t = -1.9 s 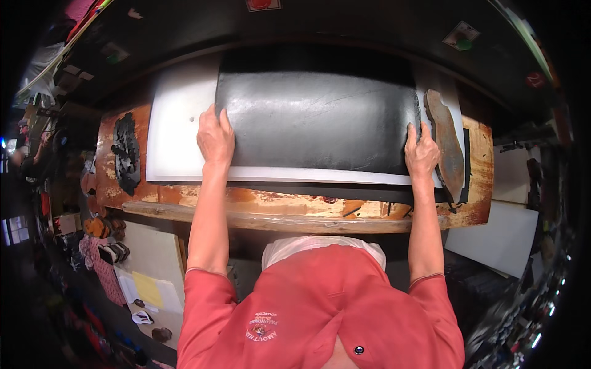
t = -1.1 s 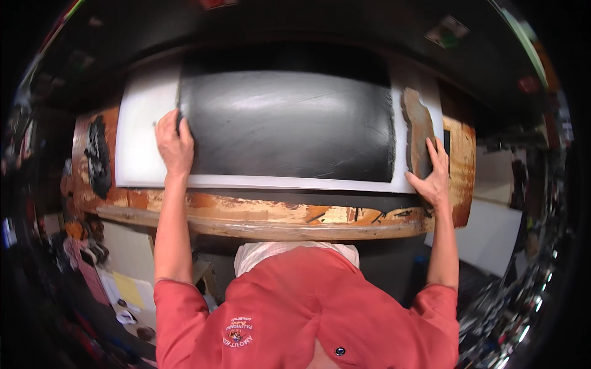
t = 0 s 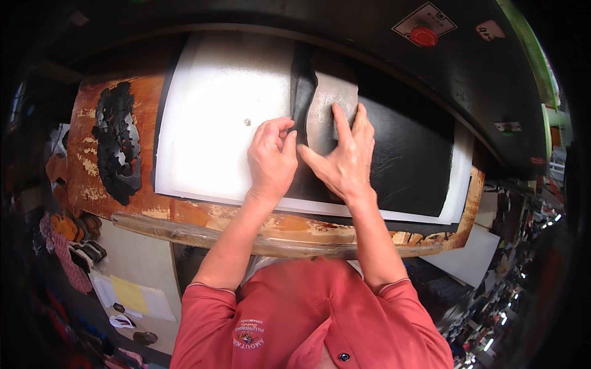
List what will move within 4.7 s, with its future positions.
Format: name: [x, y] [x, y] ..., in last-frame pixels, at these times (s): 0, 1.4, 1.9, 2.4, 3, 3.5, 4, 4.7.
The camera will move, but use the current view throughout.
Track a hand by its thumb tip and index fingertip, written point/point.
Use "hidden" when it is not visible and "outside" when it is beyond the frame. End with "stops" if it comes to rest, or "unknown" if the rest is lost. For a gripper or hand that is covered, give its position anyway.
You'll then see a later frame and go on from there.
sole-shaped metal cutting die: [331, 113] [305, 149] [305, 149] [305, 149] [305, 149] [302, 99] [307, 83] [319, 67]
worn wooden sliding press table: [291, 229] [312, 201] [318, 191] [297, 200] [254, 209] [224, 201] [246, 215] [240, 240]
left hand: [290, 133]/[290, 122] [287, 221]/[278, 232] [280, 207]/[267, 217] [281, 208]/[264, 219] [300, 216]/[291, 223] [304, 211]/[297, 218] [305, 192]/[300, 199] [324, 189]/[310, 190]
right hand: [307, 149]/[337, 105] [502, 199]/[494, 194] outside outside [367, 183]/[375, 168] [292, 119]/[319, 77] [300, 98]/[320, 64] [315, 84]/[328, 53]

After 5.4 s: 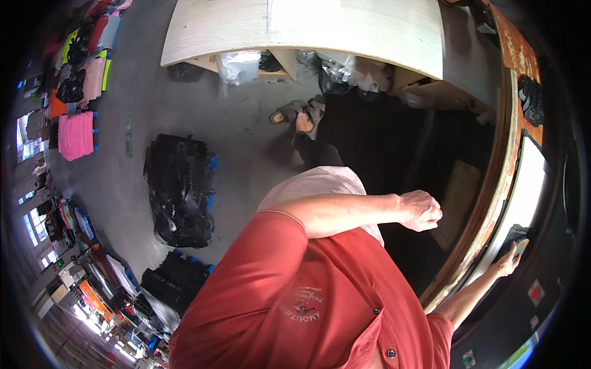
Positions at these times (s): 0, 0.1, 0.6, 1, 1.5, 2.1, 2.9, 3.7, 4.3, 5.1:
sole-shaped metal cutting die: [521, 248] [521, 248] [518, 249] [513, 251] [515, 248] [522, 265] [509, 278] [503, 281] hidden hidden
worn wooden sliding press table: [499, 194] [499, 194] [499, 194] [493, 215] [469, 209] [434, 216] [434, 216] [448, 236] [455, 273] [465, 278]
left hand: [433, 225]/[424, 220] [429, 222]/[420, 217] [455, 243]/[451, 239] [472, 250]/[471, 243] [469, 252]/[467, 244] [501, 241]/[514, 237] [503, 237]/[517, 237] [477, 239]/[479, 239] [487, 245]/[486, 240] [476, 262]/[476, 255]
right hand: [513, 242]/[517, 253] [512, 243]/[517, 254] [510, 243]/[515, 254] [503, 237]/[511, 251] [504, 235]/[513, 252] [515, 270]/[516, 267] [491, 272]/[504, 279] [496, 270]/[502, 283] [441, 355]/[438, 351] [439, 319]/[431, 318]

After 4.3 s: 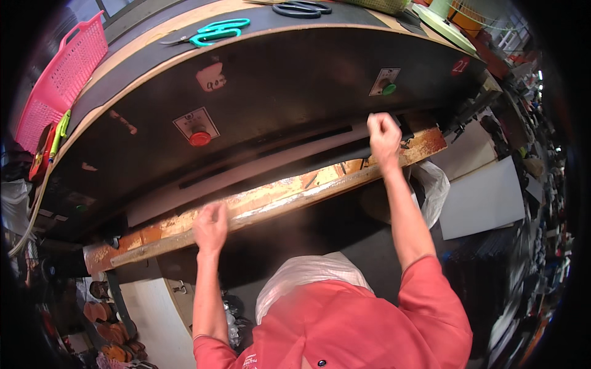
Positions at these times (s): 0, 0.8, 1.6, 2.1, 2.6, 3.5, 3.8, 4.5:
sole-shaped metal cutting die: hidden hidden [273, 181] [294, 167] [338, 138] [319, 171] [330, 193] hidden
worn wooden sliding press table: [282, 196] [270, 197] [288, 285] [288, 285] [288, 285] [306, 278] [311, 276] [321, 259]
left hand: [226, 205]/[224, 208] [248, 201]/[242, 208] [267, 219]/[257, 204] [305, 221]/[292, 196] [310, 228]/[299, 204] [304, 283]/[303, 282] [299, 279]/[296, 284] [286, 263]/[280, 273]
right hand: [368, 115]/[367, 124] [339, 158]/[345, 165] [274, 215]/[279, 173] [313, 189]/[306, 159] [346, 173]/[345, 141] [322, 204]/[320, 171] [348, 179]/[353, 166] [394, 216]/[397, 222]

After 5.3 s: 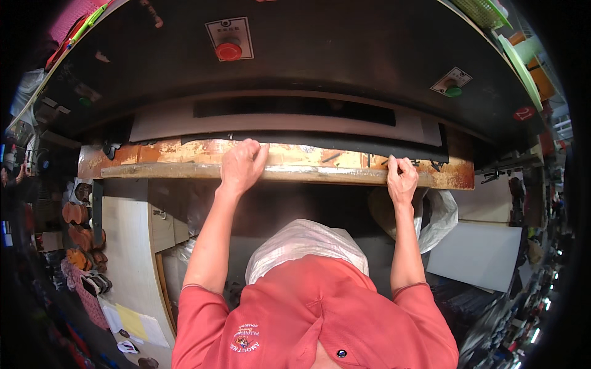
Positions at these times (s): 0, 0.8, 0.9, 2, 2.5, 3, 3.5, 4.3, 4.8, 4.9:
sole-shaped metal cutting die: hidden [338, 66] [338, 64] [414, 67] [400, 96] [391, 89] [380, 83] [377, 83] [377, 92] [378, 92]
worn wooden sliding press table: [291, 161] [284, 185] stops
left hand: [267, 146]/[257, 154] [316, 89]/[316, 76] [319, 88]/[319, 73] [348, 115]/[346, 91] [323, 96]/[326, 77] [320, 91]/[322, 83] [316, 91]/[321, 88] [322, 93]/[325, 88] [310, 130]/[316, 126] [312, 157]/[315, 153]
right hand: [391, 157]/[391, 164] [326, 93]/[347, 67] [328, 93]/[347, 68] [422, 85]/[418, 75] [389, 126]/[411, 102] [413, 109]/[395, 78] [368, 98]/[390, 85] [371, 101]/[391, 87] [373, 126]/[388, 102] [373, 122]/[386, 100]

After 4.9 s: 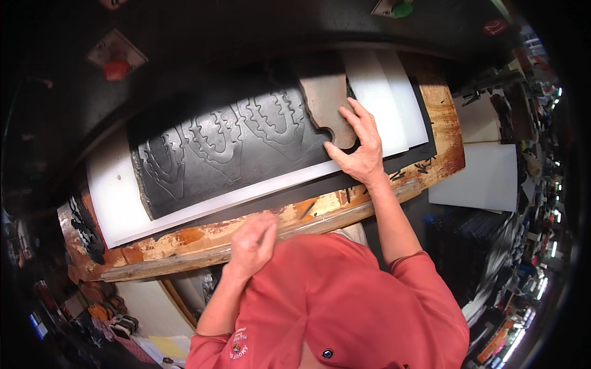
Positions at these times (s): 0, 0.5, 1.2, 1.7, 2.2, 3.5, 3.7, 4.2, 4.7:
sole-shaped metal cutting die: [328, 100] hidden hidden hidden [334, 106] [340, 76] [338, 76] [371, 73] [399, 97]
worn wooden sliding press table: [272, 226] [282, 207] [284, 200] [273, 204] [251, 228] [273, 226] stops
left hand: [274, 222]/[276, 219] [267, 209]/[262, 215] [268, 205]/[256, 217] [275, 206]/[261, 217] [288, 219]/[278, 226] [299, 30]/[303, 44] [302, 18]/[315, 36] [279, 42]/[296, 48] [299, 32]/[313, 44]
right hand: [331, 144]/[342, 111] [406, 97]/[413, 94] [367, 169]/[372, 174] [369, 170]/[373, 176] [369, 152]/[372, 161] [337, 81]/[340, 58] [333, 83]/[337, 58] [373, 83]/[370, 63] [385, 108]/[398, 90]

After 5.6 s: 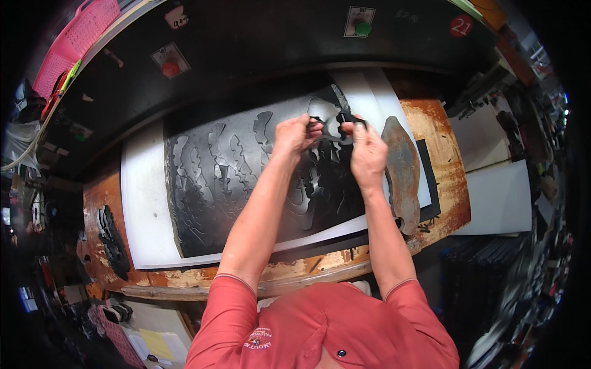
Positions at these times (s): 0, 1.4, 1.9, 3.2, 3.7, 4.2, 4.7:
black rubber sheet: [259, 175] [259, 175] [259, 175] [272, 166] [269, 165] [274, 162] [273, 158]
jagged U-shaped black rubber cutout: [323, 134] [319, 145] [318, 138] [197, 200] [193, 202] [193, 198] [214, 186]
black rubber scrap: [351, 125] [374, 142] [421, 151] hidden hidden hidden hidden
jagged U-shaped black rubber cutout: [192, 184] [192, 184] [192, 184] [192, 184] [200, 210] [201, 203] [224, 193]
left hand: [307, 112]/[314, 121] [289, 124]/[302, 131] [296, 127]/[295, 124] [190, 240]/[195, 232] [193, 239]/[197, 231] [191, 236]/[196, 227] [183, 244]/[180, 235]
right hand: [362, 123]/[351, 124] [390, 132]/[379, 138] [433, 132]/[432, 129] [219, 223]/[206, 212] [218, 211]/[208, 206] [201, 223]/[203, 206] [226, 191]/[228, 191]

